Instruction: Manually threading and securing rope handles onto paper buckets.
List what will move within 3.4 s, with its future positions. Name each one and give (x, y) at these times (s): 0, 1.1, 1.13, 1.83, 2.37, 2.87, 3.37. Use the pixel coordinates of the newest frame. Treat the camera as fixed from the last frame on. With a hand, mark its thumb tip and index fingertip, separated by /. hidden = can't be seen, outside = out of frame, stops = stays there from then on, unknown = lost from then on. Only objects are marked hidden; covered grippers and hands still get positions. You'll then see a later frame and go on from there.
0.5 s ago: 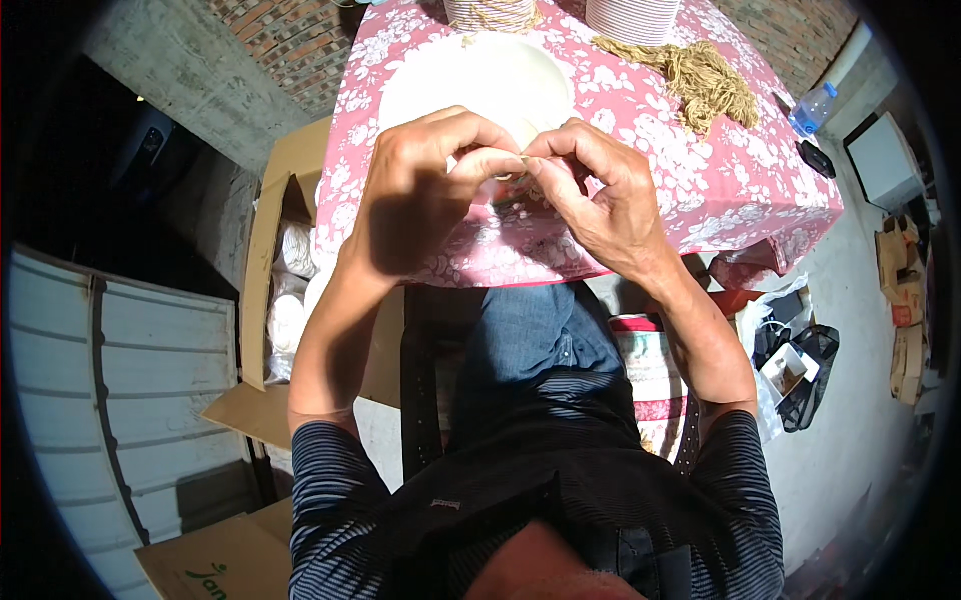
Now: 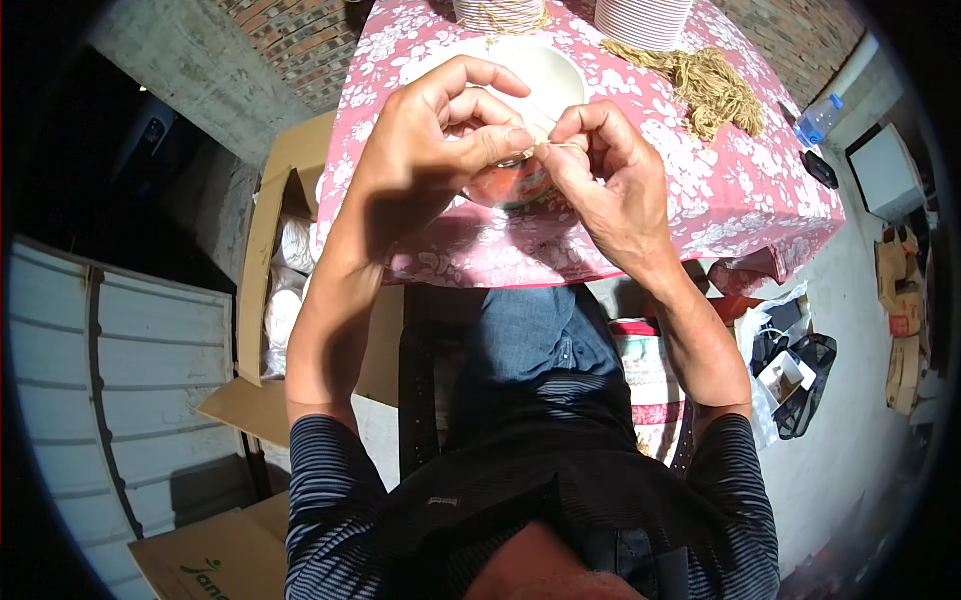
orange paper bucket: (514, 123) (512, 120) (512, 121) (496, 115) (500, 115) (462, 12) outside
tan rope handle: (532, 151) (526, 160) (527, 160) (545, 151) (515, 44) outside outside
left hand: (526, 136)/(517, 98) (515, 131)/(509, 101) (513, 134)/(509, 106) (522, 164)/(522, 147) (485, 123)/(480, 119) outside outside
right hand: (544, 150)/(544, 139) (560, 162)/(557, 152) (561, 163)/(559, 154) (574, 149)/(577, 146) (613, 77)/(627, 88) (524, 17)/outside outside

